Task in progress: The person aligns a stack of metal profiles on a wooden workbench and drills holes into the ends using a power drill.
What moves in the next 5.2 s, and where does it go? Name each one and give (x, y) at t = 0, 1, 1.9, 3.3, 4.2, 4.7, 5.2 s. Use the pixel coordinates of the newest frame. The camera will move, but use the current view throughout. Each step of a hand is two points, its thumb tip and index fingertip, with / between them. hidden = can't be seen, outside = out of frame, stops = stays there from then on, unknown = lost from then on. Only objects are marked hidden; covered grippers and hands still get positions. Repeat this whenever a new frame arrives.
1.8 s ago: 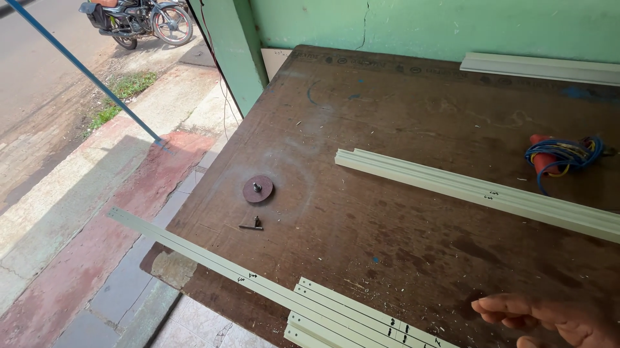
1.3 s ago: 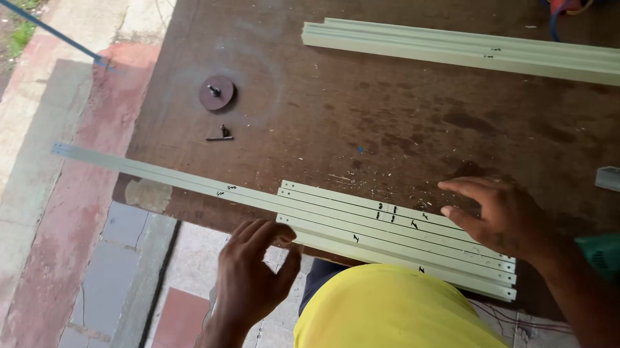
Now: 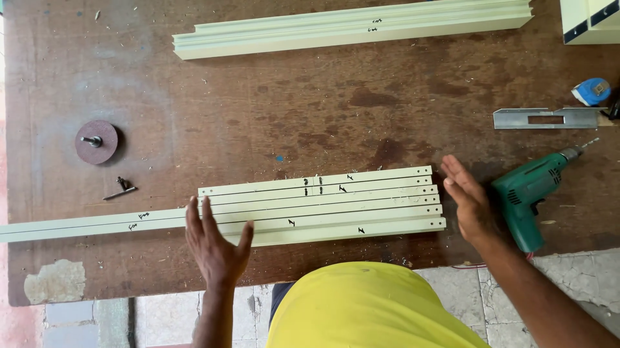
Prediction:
pair of short cream metal profiles: (316, 187) (300, 189) (312, 161) (308, 165) (308, 165) (308, 165) (315, 176)
bundle of long and short cream metal profiles: (271, 221) (271, 221) (271, 221) (271, 229) (280, 244) (255, 236) (252, 228)
left hand: (260, 229)/(213, 197) (261, 199)/(258, 179) (302, 171)/(312, 148) (321, 247)/(322, 194) (319, 238)/(317, 236) (316, 257)/(317, 204) (314, 261)/(319, 207)
right hand: (448, 180)/(451, 160) (416, 179)/(411, 170) (429, 157)/(426, 166) (421, 226)/(424, 189) (425, 233)/(399, 221) (400, 246)/(362, 200) (347, 191)/(340, 163)

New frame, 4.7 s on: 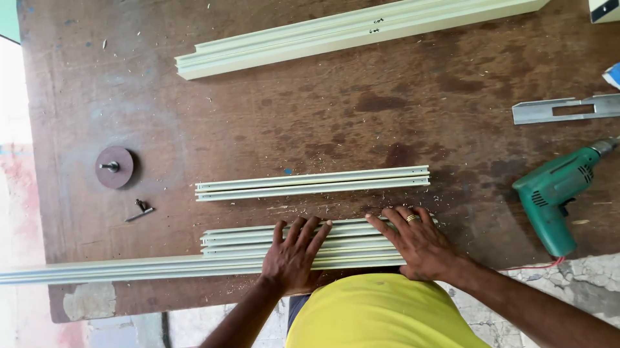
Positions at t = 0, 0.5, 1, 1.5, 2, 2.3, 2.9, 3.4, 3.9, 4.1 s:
green power drill: (554, 186) (554, 186) (554, 186) (554, 186) (554, 186) (554, 186) (550, 180) (583, 251) (483, 260) (478, 251)
pair of short cream metal profiles: (314, 183) (320, 193) (301, 196) (274, 206) (310, 207) (302, 209) (292, 215) stops
bundle of long and short cream metal profiles: (271, 251) (268, 243) (247, 223) (253, 236) (264, 243) (259, 246) (262, 252) stops
left hand: (329, 274)/(326, 220) (327, 277)/(328, 223) (321, 259)/(304, 192) (291, 232)/(277, 172) (335, 265)/(329, 195) (342, 270)/(333, 199) (347, 275)/(344, 202) (353, 269)/(351, 201) (359, 271)/(348, 200) (361, 269)/(348, 201)
right hand: (415, 259)/(371, 214) (356, 203)/(347, 176) (349, 213)/(337, 187) (327, 164)/(313, 141) (356, 220)/(346, 189) (406, 207)/(415, 180) (507, 205)/(573, 164) (572, 284)/outside (494, 301)/(492, 237) (490, 290)/(484, 229)

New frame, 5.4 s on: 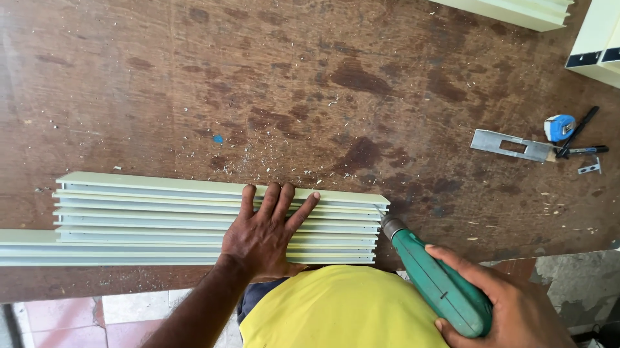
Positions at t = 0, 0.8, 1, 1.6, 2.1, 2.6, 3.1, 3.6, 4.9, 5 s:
green power drill: (436, 280) (430, 267) (436, 269) (452, 289) (444, 282) (439, 283) (443, 283) (442, 281) (430, 276) (438, 284)
right hand: (437, 322)/(430, 244) (436, 314)/(425, 238) (446, 311)/(435, 242) (458, 331)/(454, 258) (457, 327)/(442, 253) (452, 327)/(439, 253) (460, 329)/(443, 257) (455, 326)/(442, 254) (444, 321)/(429, 251) (458, 326)/(439, 254)

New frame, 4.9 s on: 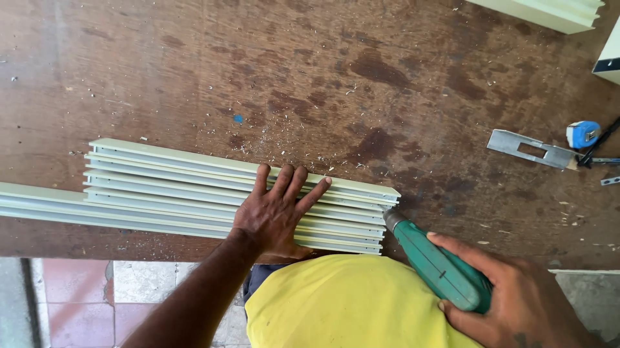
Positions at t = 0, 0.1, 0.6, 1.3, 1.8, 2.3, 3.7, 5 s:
green power drill: (437, 264) (444, 272) (448, 284) (441, 278) (435, 281) (435, 279) (422, 274) (433, 300)
right hand: (447, 310)/(438, 242) (460, 317)/(447, 246) (459, 335)/(449, 261) (451, 325)/(442, 255) (442, 325)/(428, 249) (441, 327)/(430, 252) (431, 323)/(420, 251) outside/(432, 273)

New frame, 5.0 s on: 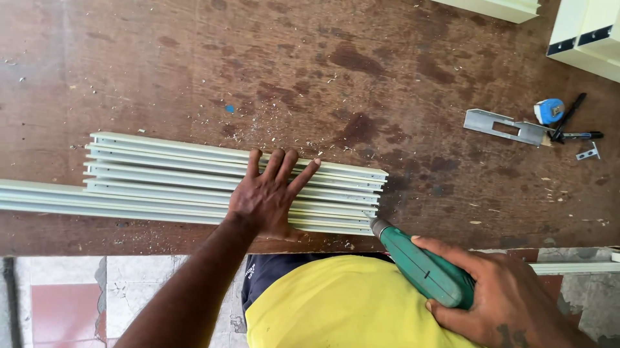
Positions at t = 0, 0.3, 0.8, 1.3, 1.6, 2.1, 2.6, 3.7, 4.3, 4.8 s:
green power drill: (422, 265) (423, 262) (423, 255) (420, 258) (419, 261) (420, 259) (409, 254) (422, 272) stops
right hand: (433, 309)/(420, 242) (433, 305)/(421, 241) (433, 298)/(422, 236) (431, 299)/(417, 238) (431, 305)/(416, 234) (429, 302)/(416, 236) (416, 300)/(402, 232) (440, 317)/(426, 256) (437, 312)/(423, 252) (428, 317)/(416, 248)

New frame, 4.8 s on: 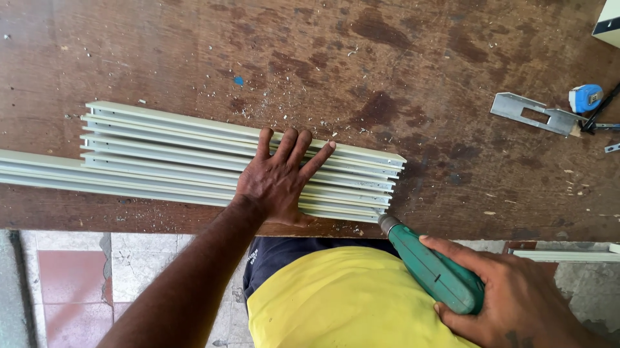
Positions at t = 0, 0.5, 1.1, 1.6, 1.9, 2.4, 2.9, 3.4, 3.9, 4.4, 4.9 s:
green power drill: (433, 267) (433, 268) (447, 279) (444, 276) (445, 275) (444, 274) (436, 281) (441, 280) (431, 273) (454, 280) (450, 276)
right hand: (441, 314)/(431, 241) (443, 316)/(428, 242) (457, 325)/(441, 248) (448, 318)/(441, 247) (454, 321)/(447, 255) (456, 319)/(446, 252) (443, 325)/(438, 257) (444, 325)/(436, 253) (438, 320)/(428, 248) (467, 326)/(460, 259) (453, 318)/(449, 250)

